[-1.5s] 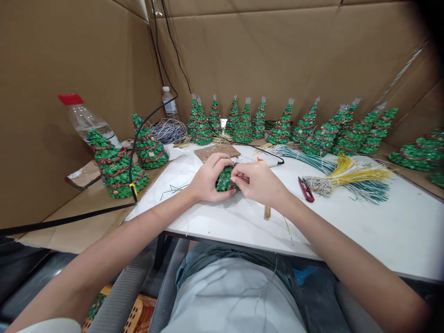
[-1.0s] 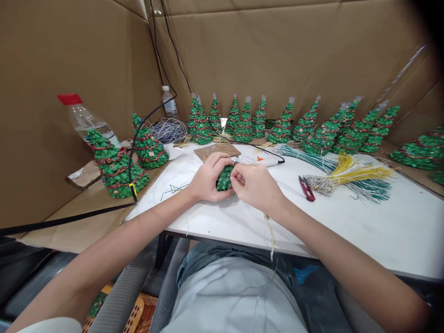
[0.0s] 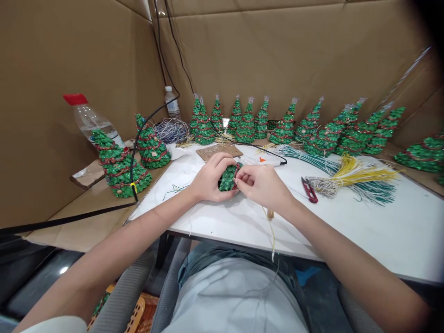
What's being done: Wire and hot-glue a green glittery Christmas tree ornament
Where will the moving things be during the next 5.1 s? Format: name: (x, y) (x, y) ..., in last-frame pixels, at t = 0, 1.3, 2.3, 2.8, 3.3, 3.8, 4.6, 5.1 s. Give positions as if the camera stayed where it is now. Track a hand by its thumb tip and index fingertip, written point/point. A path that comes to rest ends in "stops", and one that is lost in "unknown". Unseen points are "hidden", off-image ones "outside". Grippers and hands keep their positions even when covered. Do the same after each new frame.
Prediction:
thin yellow wire: (270, 225) (280, 229) (273, 230) (274, 230) (275, 230) (279, 228) (276, 228) (275, 228)
left hand: (236, 189)/(239, 167) (227, 182)/(230, 183) (222, 184)/(221, 186) (224, 184)/(220, 185) (225, 184)/(221, 184) (226, 183)/(222, 184) stops

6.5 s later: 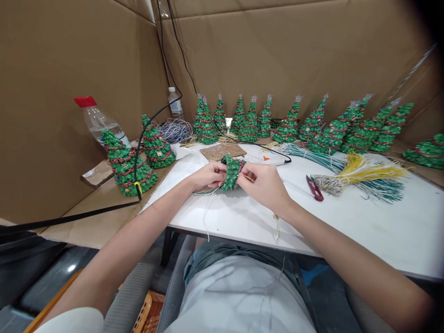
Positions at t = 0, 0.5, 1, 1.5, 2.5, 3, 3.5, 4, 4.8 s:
thin yellow wire: (277, 223) (278, 224) (281, 224) (260, 215) (266, 218) (266, 214) (260, 216) (255, 212) (205, 170)
left hand: (231, 183)/(227, 183) (231, 184)/(229, 183) (231, 183)/(228, 183) (231, 183)/(233, 182) (234, 182)/(228, 182) (233, 180)/(223, 182) (228, 182)/(228, 180) (225, 176)/(224, 176) (196, 170)/(196, 172)
right hand: (242, 178)/(243, 184) (241, 177)/(242, 183) (240, 180)/(242, 185) (242, 179)/(243, 185) (243, 179)/(245, 187) (242, 177)/(245, 186) (229, 177)/(223, 167) (226, 177)/(221, 172) (229, 168)/(217, 167)

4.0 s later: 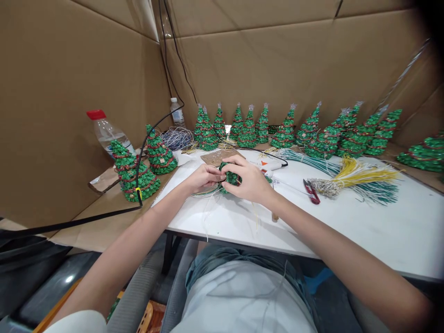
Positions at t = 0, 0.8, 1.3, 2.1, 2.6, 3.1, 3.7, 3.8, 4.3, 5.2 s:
thin yellow wire: (254, 216) (206, 175) (202, 192) (212, 169) hidden hidden hidden hidden hidden hidden
left hand: (225, 181)/(224, 181) (197, 176)/(198, 177) (223, 176)/(226, 180) (208, 172)/(199, 176) (222, 179)/(220, 185) (221, 178)/(220, 185) (220, 177)/(216, 184) (219, 177)/(215, 185) (218, 179)/(214, 185) (217, 177)/(210, 183)
right hand: (226, 182)/(221, 177) (228, 173)/(217, 172) (233, 167)/(216, 168) (230, 170)/(218, 173) (233, 171)/(217, 164) (235, 184)/(220, 171) (237, 179)/(234, 183) (238, 178)/(235, 184) (236, 177)/(237, 181) (218, 163)/(214, 166)

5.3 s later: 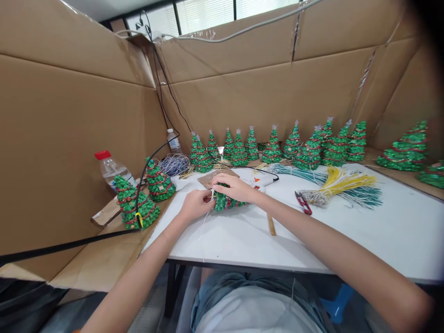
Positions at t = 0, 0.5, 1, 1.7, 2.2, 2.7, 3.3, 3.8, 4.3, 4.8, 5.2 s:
thin yellow wire: (210, 199) (210, 193) (209, 189) (208, 188) (208, 189) (208, 188) (207, 190) (206, 189) stops
left hand: (213, 201)/(206, 205) (209, 192)/(205, 197) (211, 176)/(212, 191) (204, 175)/(212, 191) (203, 175)/(211, 190) (210, 172)/(210, 189) (202, 182)/(207, 193) (204, 182)/(208, 191) (208, 176)/(209, 189) (201, 176)/(208, 194) (199, 177)/(207, 193)
right hand: (213, 187)/(211, 190) (213, 189)/(212, 191) (215, 184)/(211, 188) (216, 185)/(213, 191) (218, 182)/(214, 190) (217, 184)/(213, 191) (220, 189)/(214, 192) (220, 190)/(212, 192) (222, 193)/(210, 188) (225, 200)/(213, 189) (226, 202)/(214, 191)

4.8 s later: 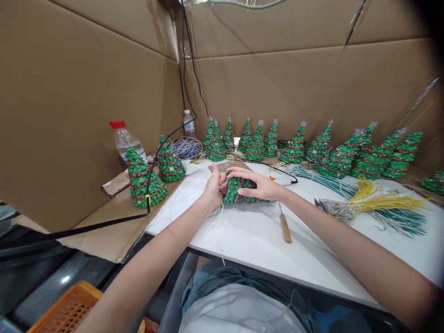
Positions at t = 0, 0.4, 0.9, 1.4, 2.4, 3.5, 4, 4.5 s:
green glittery Christmas tree ornament: (242, 191) (243, 191) (242, 190) (243, 190) (241, 190) (231, 187) (237, 181) (236, 182)
thin yellow wire: (216, 175) (215, 175) (214, 176) (214, 176) (212, 177) (212, 180) (210, 182) (210, 184)
left hand: (214, 162)/(219, 183) (212, 163)/(218, 182) (211, 164)/(217, 181) (211, 164)/(218, 181) (209, 165)/(215, 184) (211, 169)/(216, 182) (207, 170)/(215, 189) (206, 171)/(215, 190)
right hand: (238, 193)/(226, 178) (239, 195)/(226, 180) (238, 194)/(226, 180) (239, 192)/(227, 179) (237, 196)/(226, 182) (228, 184)/(232, 179) (232, 184)/(233, 178) (232, 183)/(233, 179)

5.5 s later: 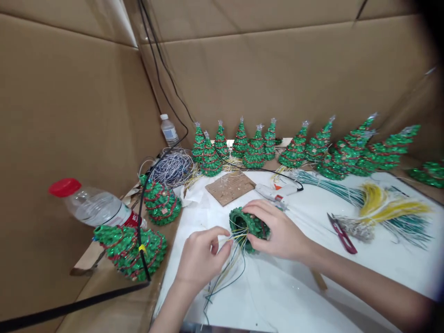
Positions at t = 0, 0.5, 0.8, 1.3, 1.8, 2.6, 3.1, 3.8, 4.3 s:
green glittery Christmas tree ornament: (252, 228) (253, 235) (253, 237) (257, 233) (251, 238) (240, 241) (239, 237) (243, 241) (245, 242)
thin yellow wire: (230, 258) (238, 270) (242, 281) (252, 291) (279, 302) (275, 288) (273, 282) (282, 255) (294, 269)
left hand: (233, 242)/(232, 240) (237, 266)/(242, 265) (242, 276)/(239, 272) (241, 244)/(233, 233) (237, 266)/(232, 273) (247, 269)/(233, 277) (248, 259)/(237, 226) (247, 262)/(246, 225) (253, 249)/(250, 228)
right hand: (252, 234)/(242, 215) (256, 247)/(239, 229) (259, 248)/(245, 228) (266, 254)/(258, 227) (274, 249)/(250, 229) (259, 235)/(234, 235) (263, 250)/(266, 247) (268, 246)/(273, 263) (276, 241)/(288, 263)

